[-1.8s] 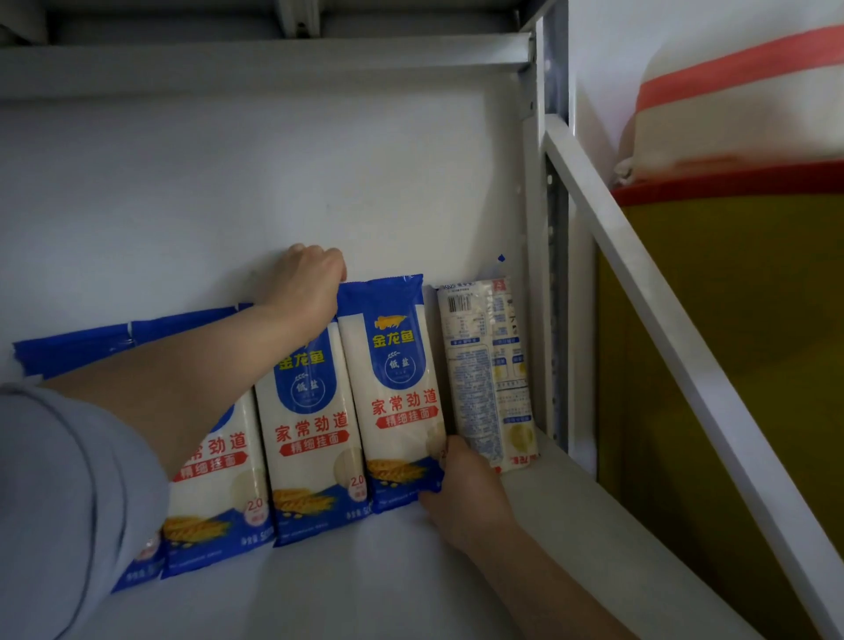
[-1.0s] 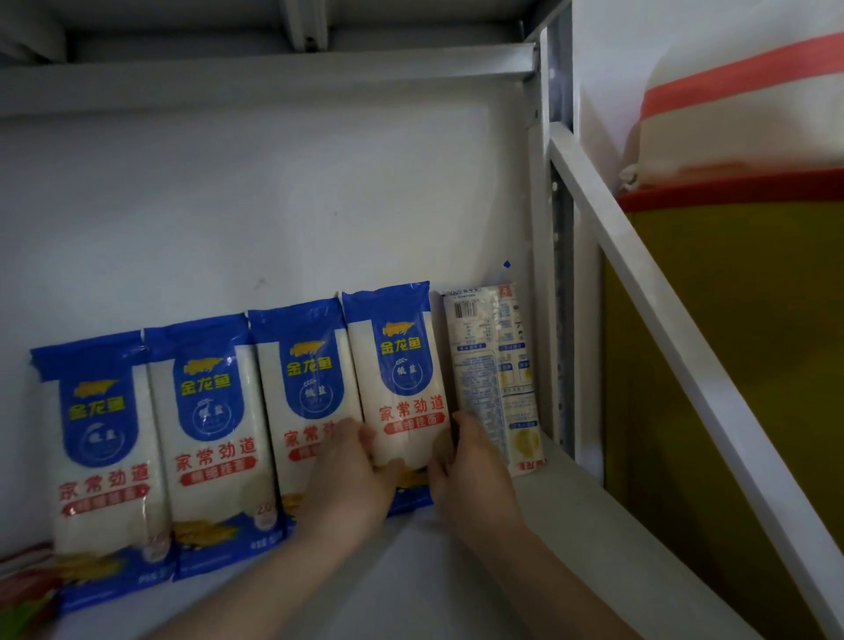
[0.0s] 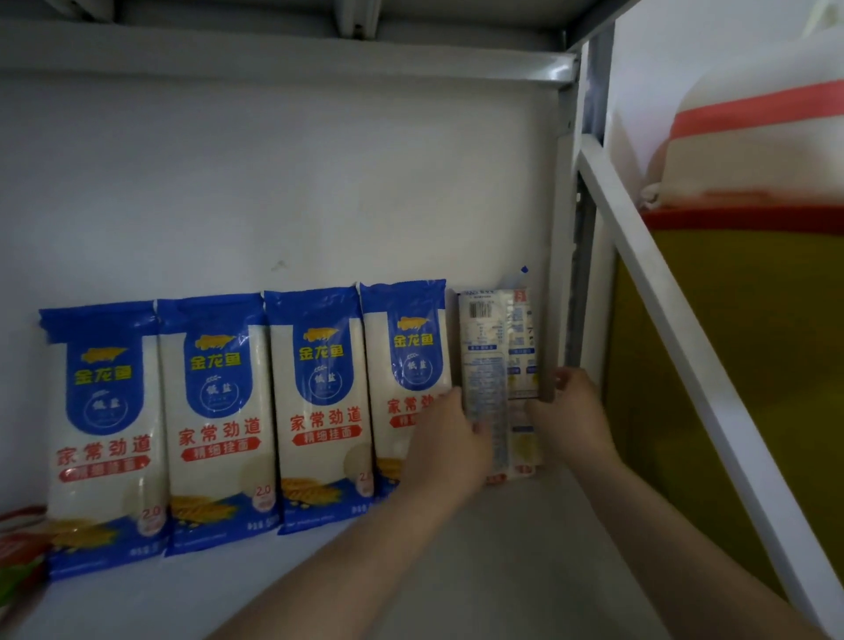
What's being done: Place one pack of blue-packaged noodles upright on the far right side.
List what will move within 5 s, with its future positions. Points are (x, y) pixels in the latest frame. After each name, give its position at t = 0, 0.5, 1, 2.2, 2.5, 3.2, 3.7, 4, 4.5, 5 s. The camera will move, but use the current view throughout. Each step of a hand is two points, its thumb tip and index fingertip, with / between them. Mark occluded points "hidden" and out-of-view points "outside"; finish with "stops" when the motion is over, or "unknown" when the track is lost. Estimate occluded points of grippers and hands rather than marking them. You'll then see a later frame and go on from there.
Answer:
blue and white noodle pack: (500, 384) (516, 387) (564, 459) (441, 428) (430, 473) (447, 478) (456, 476) (465, 470) (468, 469) (473, 447)
left hand: (488, 408)/(484, 397) (504, 401)/(497, 387) (489, 426)/(526, 460) (454, 408)/(432, 373) (401, 343)/(400, 339) (405, 331)/(409, 308) (436, 392)/(445, 379) (480, 509)/(472, 445) (457, 594)/(469, 513) (468, 587)/(468, 511)
right hand: (525, 399)/(549, 372) (520, 418)/(522, 394) (523, 437)/(540, 421) (424, 494)/(420, 442) (416, 489)/(410, 449) (497, 308)/(459, 354) (505, 288)/(479, 338) (511, 320)/(478, 336) (487, 587)/(454, 536) (499, 567)/(477, 513)

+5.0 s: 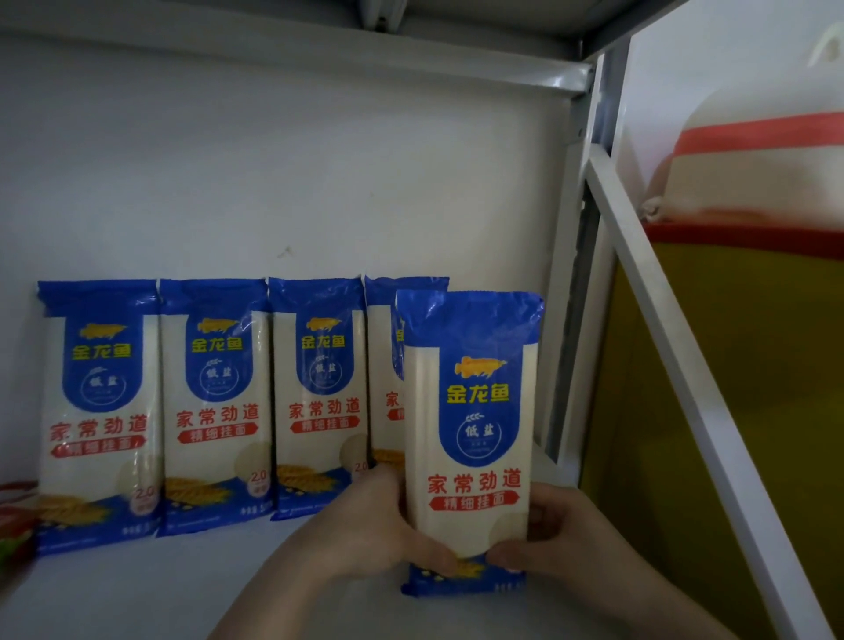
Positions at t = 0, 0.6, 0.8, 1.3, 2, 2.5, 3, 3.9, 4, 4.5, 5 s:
blue and white noodle pack: (470, 442) (492, 448) (494, 447) (492, 448) (493, 451) (482, 419) (507, 370) (491, 374) stops
left hand: (460, 576)/(462, 503) (488, 491)/(484, 438) (491, 492)/(491, 442) (491, 490)/(486, 440) (457, 544)/(471, 486) (463, 510)/(460, 462) (475, 410)/(478, 403) (458, 454)/(463, 454) (459, 452)/(462, 450) (461, 565)/(473, 532) (477, 473)/(476, 478)
right hand: (491, 558)/(471, 506) (561, 336)/(529, 334) (552, 313)/(534, 300) (570, 326)/(566, 314) (492, 549)/(479, 504) (518, 524)/(505, 488) (526, 451)/(528, 425) (513, 453)/(513, 427) (514, 453)/(513, 426) (516, 463)/(514, 431) (518, 461)/(514, 432)

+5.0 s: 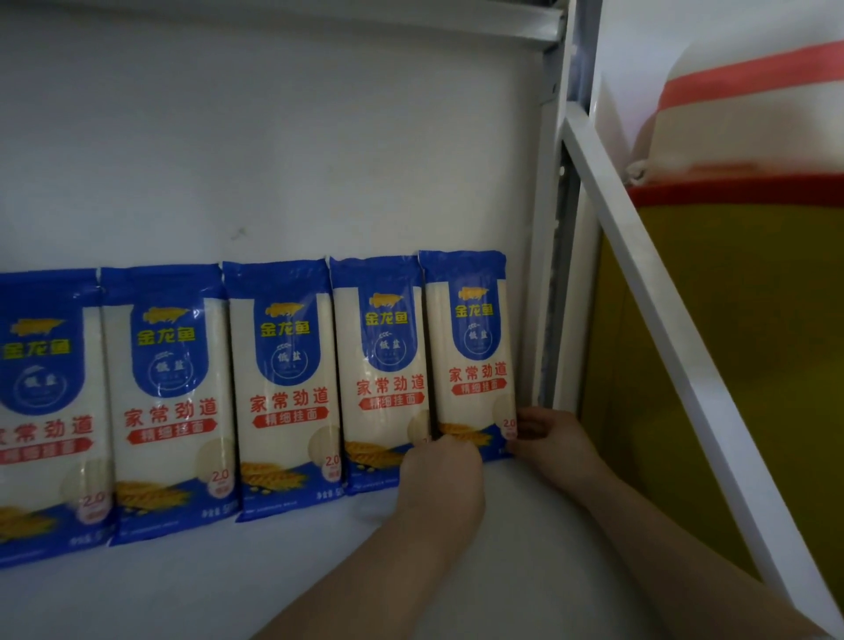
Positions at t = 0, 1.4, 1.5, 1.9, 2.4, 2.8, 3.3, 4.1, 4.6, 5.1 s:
left hand: (458, 462)/(458, 467) (360, 461)/(353, 465) (358, 466)/(351, 466) (413, 478)/(405, 491) (439, 455)/(441, 456) (437, 456)/(436, 456) (425, 483)/(425, 481) unknown
right hand: (504, 447)/(499, 417) (429, 451)/(426, 453) (428, 450)/(426, 453) (499, 423)/(522, 396) (487, 434)/(485, 421) (474, 429)/(475, 422) (484, 429)/(478, 416) (485, 415)/(493, 409) (415, 460)/(422, 462) (335, 487)/(340, 485)

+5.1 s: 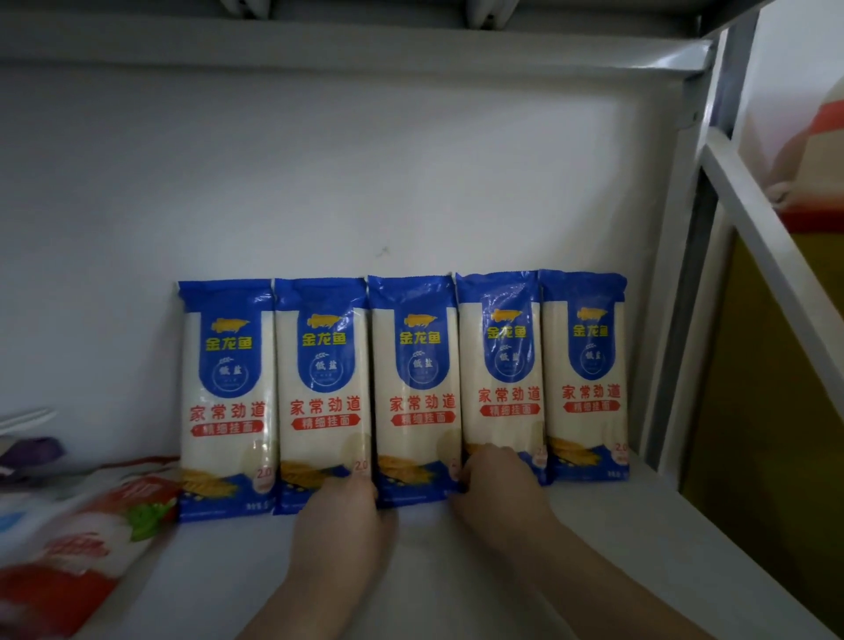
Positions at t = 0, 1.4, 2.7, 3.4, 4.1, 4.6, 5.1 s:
left hand: (394, 494)/(387, 502) (381, 485)/(374, 495) (587, 511)/(558, 467) (437, 491)/(440, 483) (256, 576)/(278, 539) (256, 486)/(259, 457) (201, 466)/(209, 453)
right hand: (457, 489)/(458, 487) (454, 479)/(452, 495) (603, 454)/(606, 434) (496, 483)/(485, 484) (414, 558)/(403, 539) (412, 470)/(403, 466) (597, 468)/(614, 436)

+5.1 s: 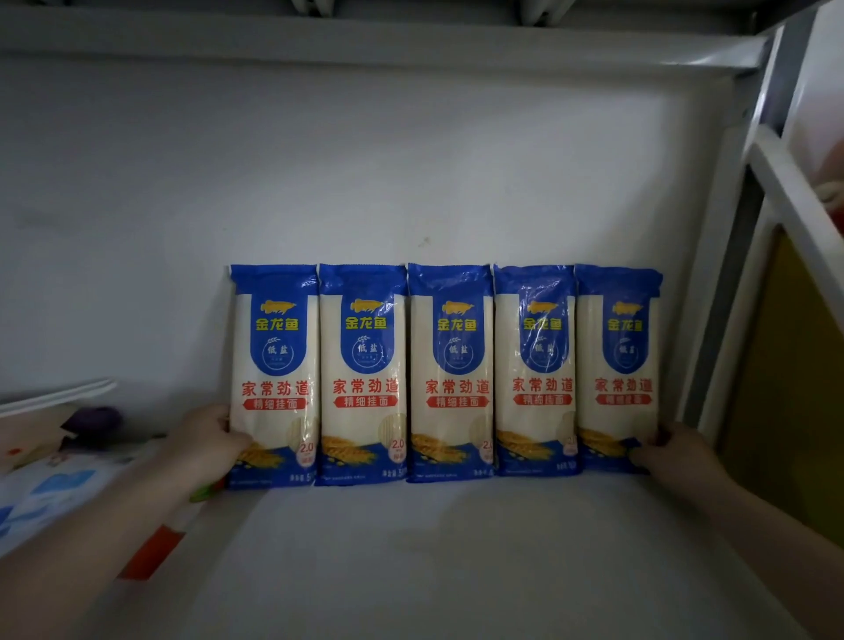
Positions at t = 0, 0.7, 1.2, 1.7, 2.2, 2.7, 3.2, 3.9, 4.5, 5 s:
left hand: (250, 439)/(256, 428) (393, 326)/(410, 281) (404, 342)/(402, 278) (420, 331)/(413, 260) (530, 359)/(520, 293) (537, 340)/(521, 278) (529, 324)/(516, 267) (560, 333)/(549, 274) (442, 337)/(420, 276) (370, 325)/(356, 275)
right hand: (629, 461)/(646, 432) (408, 276)/(402, 269) (420, 263)/(417, 258) (484, 246)/(491, 243) (602, 295)/(592, 298) (608, 303)/(594, 277) (614, 299)/(609, 265) (597, 310)/(619, 272) (509, 327)/(505, 275) (411, 327)/(415, 277)

